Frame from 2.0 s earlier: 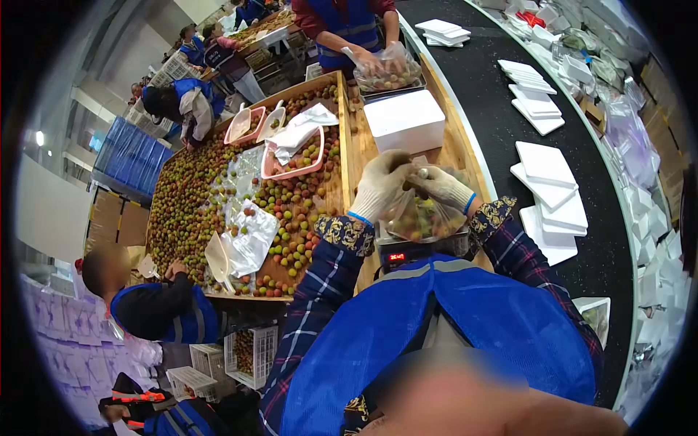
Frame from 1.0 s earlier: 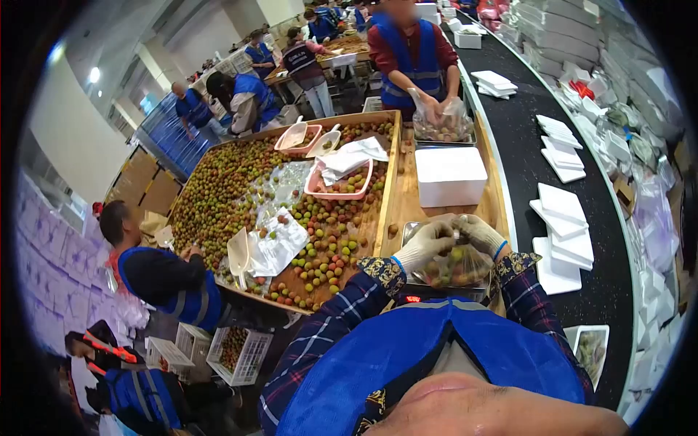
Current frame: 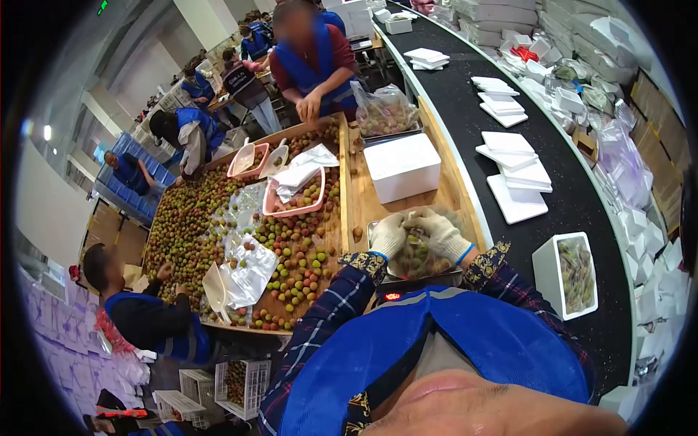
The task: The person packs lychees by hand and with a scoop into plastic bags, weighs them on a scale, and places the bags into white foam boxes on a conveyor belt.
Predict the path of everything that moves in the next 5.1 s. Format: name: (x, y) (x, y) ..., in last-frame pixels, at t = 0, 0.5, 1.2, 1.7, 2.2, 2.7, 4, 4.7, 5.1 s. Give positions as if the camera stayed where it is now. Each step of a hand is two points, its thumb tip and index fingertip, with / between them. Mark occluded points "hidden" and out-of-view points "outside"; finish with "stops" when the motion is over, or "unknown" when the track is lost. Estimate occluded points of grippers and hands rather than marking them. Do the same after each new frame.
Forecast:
clear plastic bag of lychees: (420, 249) (418, 253) (416, 250) (420, 260) (440, 260) (441, 249) (438, 230) (418, 234) (442, 246)
white foam box: hidden (595, 386) (595, 386) (595, 386) (595, 386) (595, 386) (610, 280) (595, 267) (581, 266)
left hand: (407, 223)/(405, 222) (412, 231)/(416, 223) (397, 215)/(396, 219) (414, 220)/(411, 219) (414, 244)/(418, 224) (405, 228)/(410, 226) (407, 234)/(407, 227) (389, 224)/(385, 212) (410, 244)/(410, 235)
right hand: (414, 235)/(407, 226) (422, 237)/(414, 227) (429, 235)/(429, 227) (434, 245)/(435, 234) (417, 241)/(418, 233) (436, 262)/(439, 256) (610, 297)/(623, 289) (573, 288)/(572, 292) (569, 290)/(573, 288)

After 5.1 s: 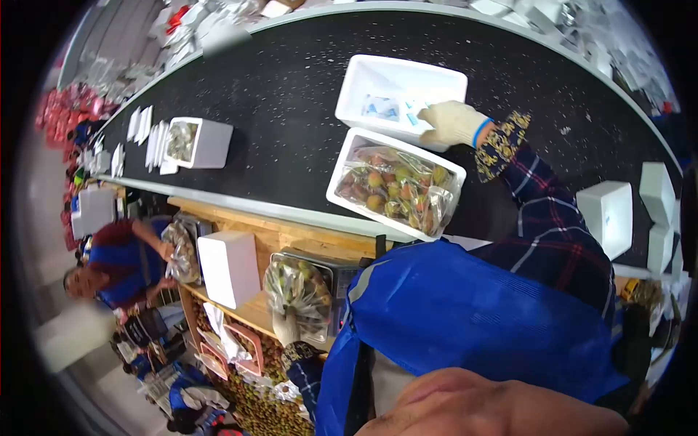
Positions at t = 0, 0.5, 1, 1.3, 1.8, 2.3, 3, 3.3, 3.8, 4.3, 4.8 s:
clear plastic bag of lychees: (297, 292) (292, 302) (242, 174) (259, 58) (269, 93) (231, 200) (192, 308) stops
white foam box: (400, 100) (407, 99) (296, 94) stops
left hand: (290, 309)/(284, 301) (273, 305)/(271, 304) (169, 205)/(190, 182) (260, 108)/(272, 101) (261, 234)/(268, 220) (311, 345)/(303, 355) (338, 360)/(336, 358) (338, 360)/(341, 358) stops
right hand: (425, 136)/(427, 120) (436, 146)/(432, 129) (319, 158)/(304, 129) (306, 30)/(295, 26) (317, 107)/(303, 85) (266, 170)/(246, 145) (343, 239)/(335, 222) (343, 235)/(340, 217) (341, 246)/(328, 230) stops

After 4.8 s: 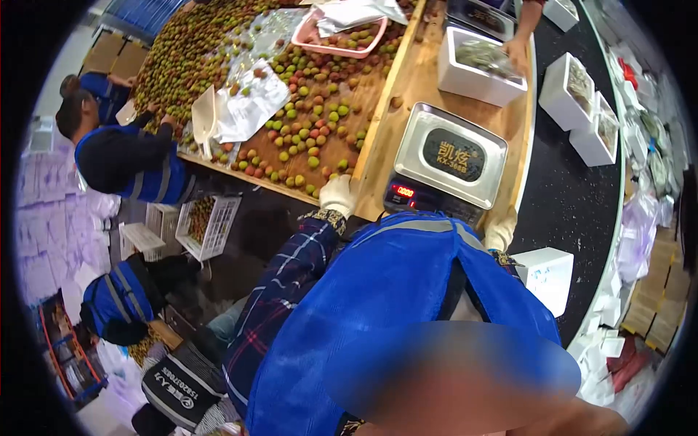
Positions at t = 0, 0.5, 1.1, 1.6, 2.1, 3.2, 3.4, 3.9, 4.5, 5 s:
left hand: (355, 180)/(348, 184) (354, 180)/(348, 185) (356, 180)/(349, 184) (355, 180)/(349, 185) (364, 190)/(352, 192) (355, 184)/(348, 184) (356, 180)/(348, 184) (354, 181)/(348, 184) (293, 197)/(286, 184) (231, 173)/(222, 165)
right hand: (496, 210)/(510, 206) (493, 207)/(506, 206) (493, 207)/(505, 206) (493, 208)/(506, 205) (497, 216)/(513, 211) (500, 206)/(512, 201) (498, 208)/(512, 202) (495, 213)/(512, 207) (399, 186)/(420, 169) (307, 121)/(321, 111)

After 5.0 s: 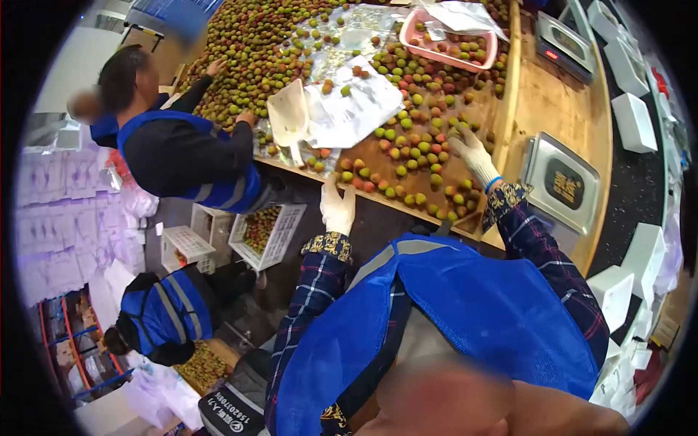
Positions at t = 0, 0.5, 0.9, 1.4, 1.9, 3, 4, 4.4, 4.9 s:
cream plastic scoop: (289, 116) (289, 116) (294, 114) (296, 112) hidden (388, 108) (351, 133) (335, 122) (342, 118)
stack of translucent plastic bags: (350, 105) (350, 105) (348, 108) (370, 69) hidden (364, 49) stops
red lychee: hidden hidden hidden hidden hidden hidden (305, 65) (357, 111) (355, 125)
left hand: (350, 186)/(335, 175) (301, 155)/(287, 145) (302, 151)/(286, 136) (288, 147)/(279, 136) unknown
right hand: (449, 137)/(454, 126) (380, 97)/(394, 82) (378, 97)/(387, 95) (378, 22)/(387, 20) unknown

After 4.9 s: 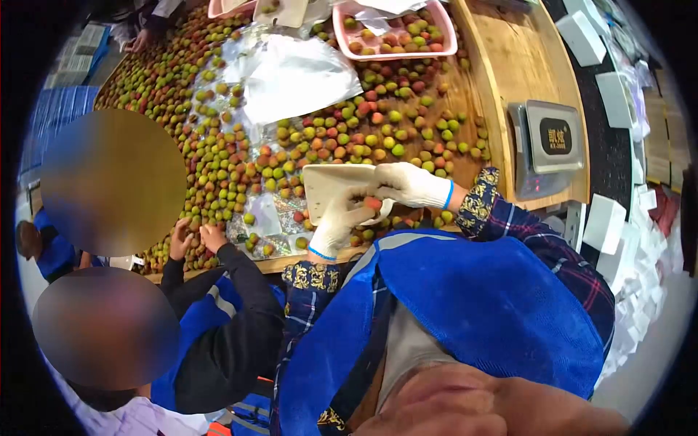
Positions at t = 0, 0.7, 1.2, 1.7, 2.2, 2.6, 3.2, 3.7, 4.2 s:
cream plastic scoop: (336, 190) (364, 190) (334, 193) (344, 199) (243, 156) (175, 182) (317, 168) (403, 127) (478, 165)
left hand: (373, 210)/(374, 191) (384, 148)/(372, 143) (377, 152)/(357, 134) (239, 166)/(224, 168) (304, 210)/(278, 201) (293, 243)/(285, 236) (298, 242)/(292, 236) (299, 241)/(294, 236) (307, 194)/(291, 187)
right hand: (378, 195)/(374, 189) (402, 182)/(404, 175) (403, 207)/(398, 183) (406, 213)/(403, 205) (303, 151)/(291, 138) (188, 166)/(201, 157) (382, 159)/(363, 149) (453, 192)/(451, 176) (527, 199)/(528, 206)

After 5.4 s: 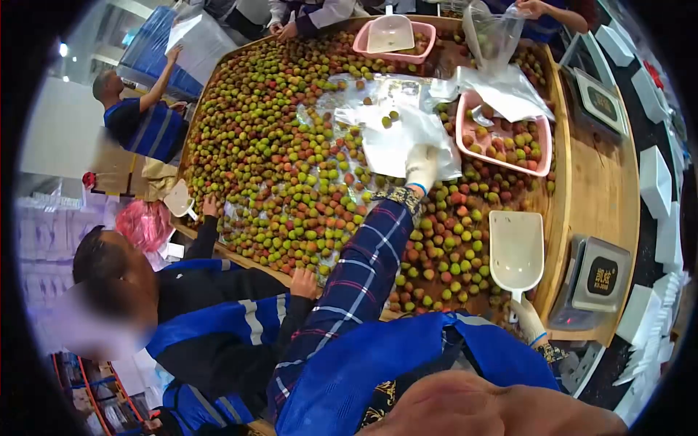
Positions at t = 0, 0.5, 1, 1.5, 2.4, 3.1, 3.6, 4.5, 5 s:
cream plastic scoop: (516, 252) (515, 254) (532, 276) stops
single translucent plastic bag: (414, 136) (412, 132) (435, 183) (439, 243) (414, 289) (425, 276) (451, 302) (444, 298) (436, 331)
left hand: (433, 148)/(431, 149) (377, 109)/(383, 106) (402, 186)/(414, 164) (377, 264)/(372, 240) (313, 291)/(331, 274) (330, 295)/(339, 271) (428, 314)/(425, 297) (418, 312)/(421, 309) (423, 329)/(425, 313)
right hand: (511, 301)/(508, 303) (518, 305)/(516, 303) (476, 266)/(473, 250) (487, 245)/(473, 231) (469, 272)/(464, 284) (481, 285)/(473, 283) (462, 318)/(459, 313) (500, 279)/(522, 251) (456, 312)/(459, 304)

